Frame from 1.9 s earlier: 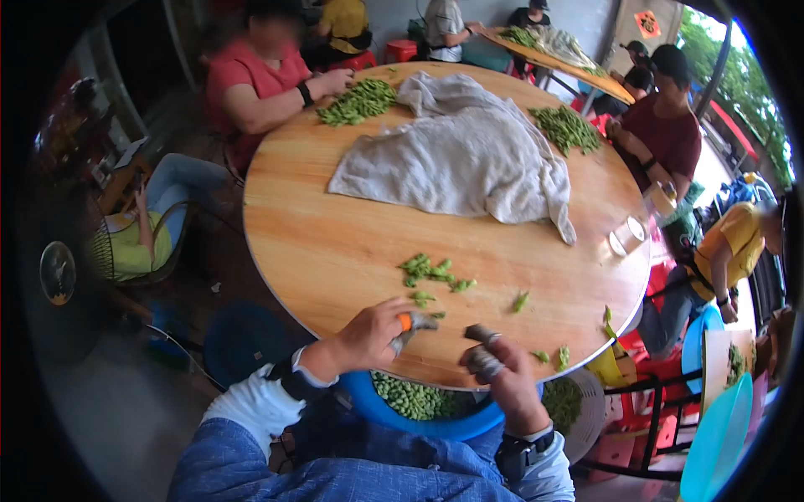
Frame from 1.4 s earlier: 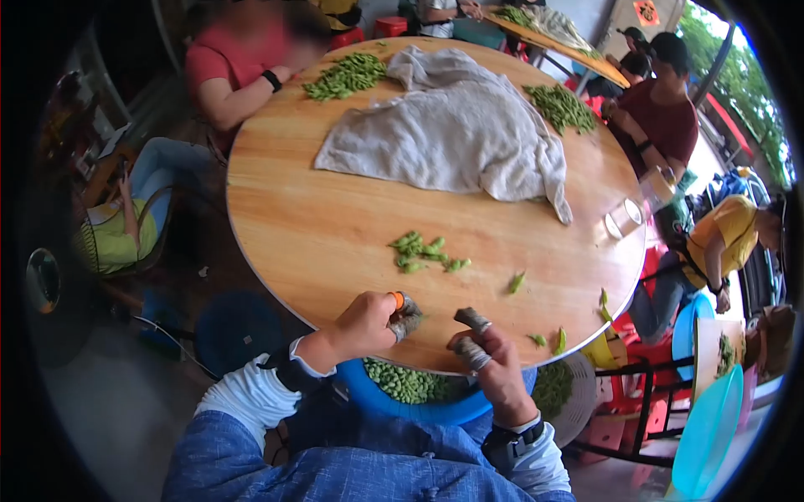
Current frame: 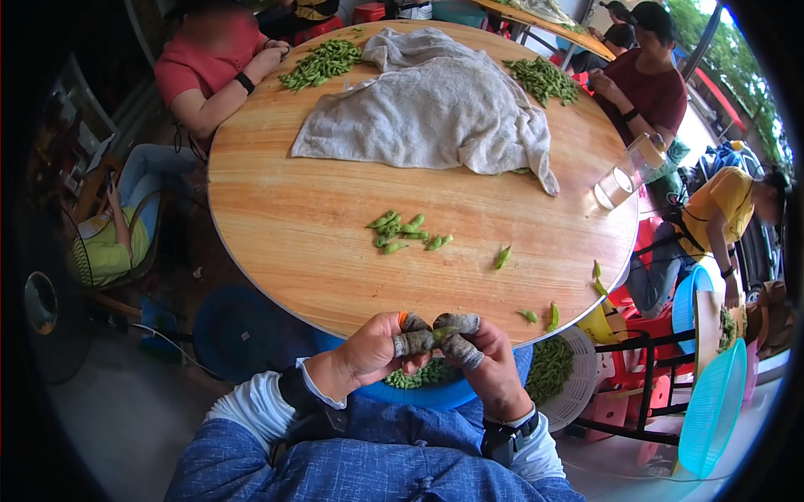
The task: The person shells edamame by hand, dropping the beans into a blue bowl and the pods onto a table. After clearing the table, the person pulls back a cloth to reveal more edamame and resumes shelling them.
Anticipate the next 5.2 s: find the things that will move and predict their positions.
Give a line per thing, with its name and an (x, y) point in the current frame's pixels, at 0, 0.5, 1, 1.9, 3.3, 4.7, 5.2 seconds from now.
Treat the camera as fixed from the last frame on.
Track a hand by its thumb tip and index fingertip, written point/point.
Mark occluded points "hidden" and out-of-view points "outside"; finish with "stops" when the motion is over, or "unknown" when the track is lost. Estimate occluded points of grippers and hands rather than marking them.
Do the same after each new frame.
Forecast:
green edamame pod: (438, 335) (437, 329) (435, 328) (428, 328) (426, 332) (571, 294) (571, 294)
left hand: (427, 334)/(430, 344) (428, 334)/(427, 340) (414, 341)/(418, 330) (424, 331)/(428, 338) (422, 347)/(432, 348) (430, 333)/(426, 336) (434, 337)/(433, 339)
right hand: (452, 343)/(444, 323) (447, 333)/(439, 322) (447, 333)/(440, 324) (441, 351)/(437, 339) (441, 352)/(433, 338) (449, 343)/(439, 332) (454, 344)/(444, 334)

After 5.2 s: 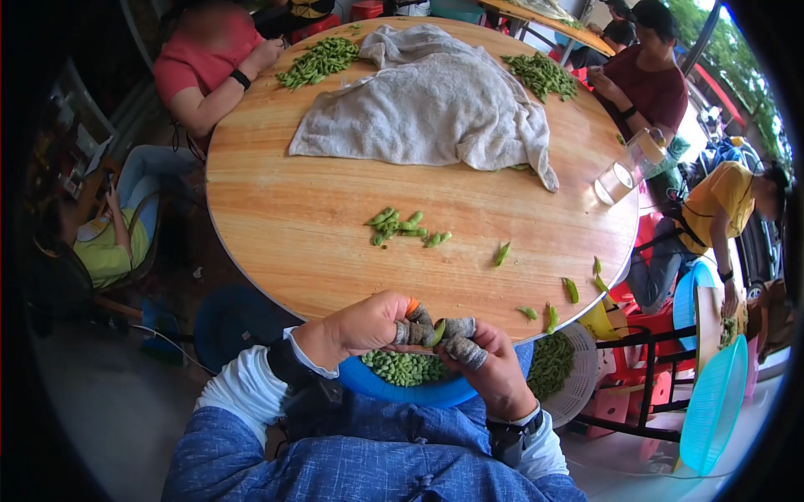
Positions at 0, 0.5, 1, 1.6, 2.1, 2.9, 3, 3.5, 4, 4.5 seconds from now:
green edamame pod: (436, 333) (436, 334) (437, 327) (436, 330) (437, 334) (551, 286) (551, 286) (551, 286) (551, 286) hidden
left hand: (433, 335)/(432, 337) (434, 339)/(433, 337) (432, 340)/(438, 329) (427, 336)/(431, 326) (423, 340)/(436, 333) (387, 369)/(397, 361) (391, 335)/(400, 327) (443, 232)/(444, 228) (434, 367)/(432, 359) (406, 393)/(435, 389)
right hand: (453, 342)/(443, 332) (448, 340)/(440, 331) (455, 337)/(447, 327) (444, 343)/(440, 329) (456, 338)/(454, 326) (394, 283)/(380, 266) (409, 299)/(394, 283) (541, 339)/(541, 323) (523, 319)/(524, 293) (546, 295)/(540, 279)

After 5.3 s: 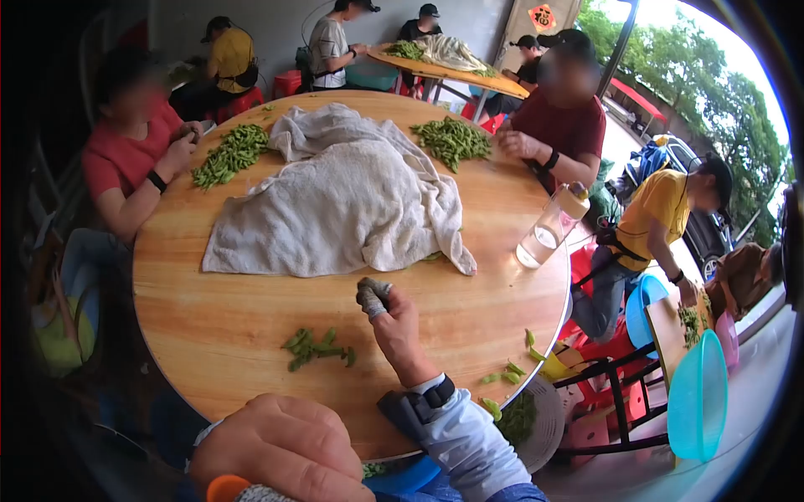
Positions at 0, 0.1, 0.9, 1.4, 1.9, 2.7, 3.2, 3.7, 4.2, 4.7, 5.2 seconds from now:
left hand: outside outside outside (332, 351)/(334, 335) (342, 357)/(340, 357) (319, 324)/(324, 324) (316, 324)/(324, 333) (320, 330)/(322, 333) (324, 336)/(323, 339) (330, 331)/(329, 326) (323, 327)/(324, 326)
right hand: (361, 294)/(360, 281) (359, 296)/(358, 283) (353, 299)/(352, 288) (396, 275)/(390, 268) (386, 280)/(380, 273) (339, 320)/(335, 306) (345, 325)/(336, 312) (344, 325)/(334, 319) (341, 327)/(335, 326) (342, 325)/(336, 320) (345, 334)/(339, 323)

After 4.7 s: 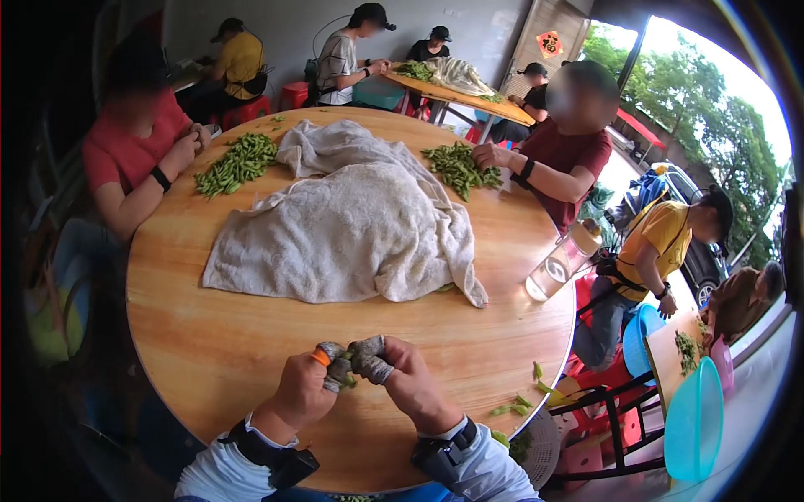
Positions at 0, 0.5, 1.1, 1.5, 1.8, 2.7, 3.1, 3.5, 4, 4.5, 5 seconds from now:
green edamame pod: hidden hidden hidden (339, 357) (344, 350) (351, 361) (356, 359) (360, 347) (354, 358) (361, 354) (366, 351)
left hand: (345, 365)/(344, 360) (337, 361)/(338, 360) (328, 365)/(330, 350) (327, 356)/(330, 353) (330, 356)/(334, 362) (338, 365)/(334, 377) (346, 374)/(337, 360) (343, 361)/(345, 362) (345, 374)/(343, 364) (329, 358)/(338, 351) (343, 364)/(350, 366)
right hand: (359, 360)/(353, 354) (361, 369)/(355, 357) (391, 345)/(393, 332) (368, 357)/(364, 342) (357, 367)/(348, 355) (354, 369)/(347, 365) (361, 359)/(354, 358) (358, 362)/(352, 357) (353, 368)/(351, 364) (365, 354)/(360, 353) (376, 346)/(368, 347)

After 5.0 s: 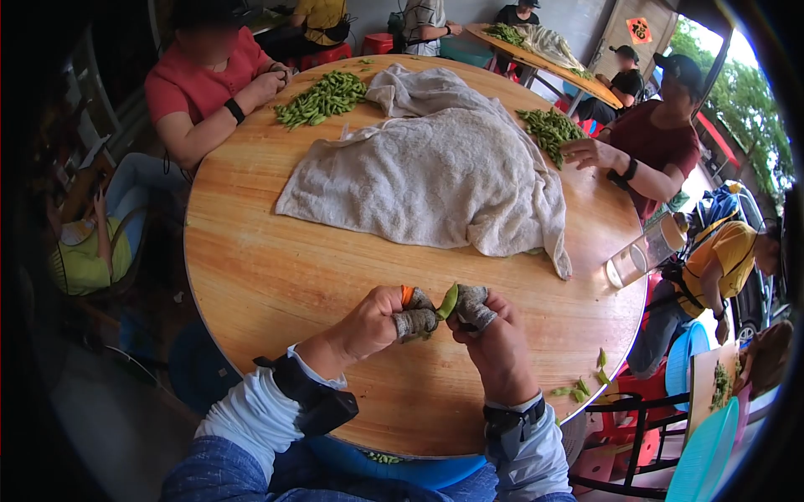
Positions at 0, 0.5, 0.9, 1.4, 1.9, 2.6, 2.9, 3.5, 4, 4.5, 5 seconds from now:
green edamame pod: (447, 302) (511, 262) stops
green edamame pod: hidden (420, 307) (439, 292) (435, 293) (430, 297) (432, 317) (428, 312) (428, 309) (436, 310) stops
left hand: (429, 312)/(436, 316) (414, 316)/(404, 300) (430, 298)/(432, 290) (420, 285)/(423, 294) (413, 298)/(422, 314) (417, 315)/(425, 326) (435, 324)/(425, 314) (416, 296)/(429, 313) (439, 321)/(434, 333) (440, 322)/(438, 324) (429, 313)/(431, 329)
right hand: (470, 297)/(460, 297) (482, 290)/(483, 273) (427, 319)/(425, 301) (444, 316)/(443, 302) (448, 306)/(439, 300) (448, 316)/(441, 315) (449, 313)/(443, 308) (446, 322)/(437, 312) (449, 316)/(441, 309) (451, 313)/(445, 309) (446, 320)/(438, 313)

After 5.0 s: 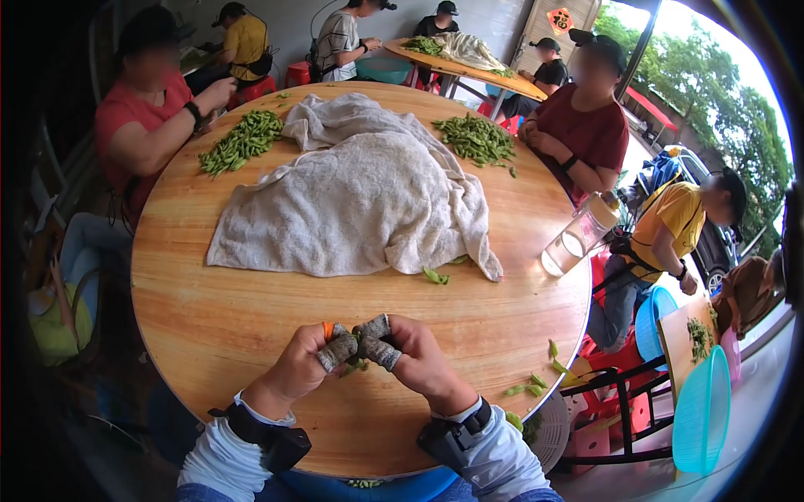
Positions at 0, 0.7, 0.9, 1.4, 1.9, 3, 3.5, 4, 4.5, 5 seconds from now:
green edamame pod: (356, 336) (388, 315) (385, 295) stops
green edamame pod: (346, 367) (346, 367) (353, 365) (354, 334) (352, 330) (351, 340) (348, 343) (358, 338) (346, 343) hidden
left hand: (349, 342)/(355, 357) (333, 338)/(347, 335) (349, 366)/(340, 354) (350, 332)/(350, 325) (342, 328)/(347, 327) (349, 345)/(349, 358) (344, 351)/(343, 362) (356, 353)/(353, 350) (337, 327)/(350, 347) (359, 348)/(363, 357)
right hand: (365, 346)/(357, 340) (400, 313)/(400, 295) (400, 315)/(401, 292) (355, 353)/(349, 335) (357, 347)/(355, 335) (370, 335)/(360, 337) (369, 337)/(358, 339) (372, 335)/(365, 338) (369, 345)/(358, 337) (366, 345)/(358, 340)

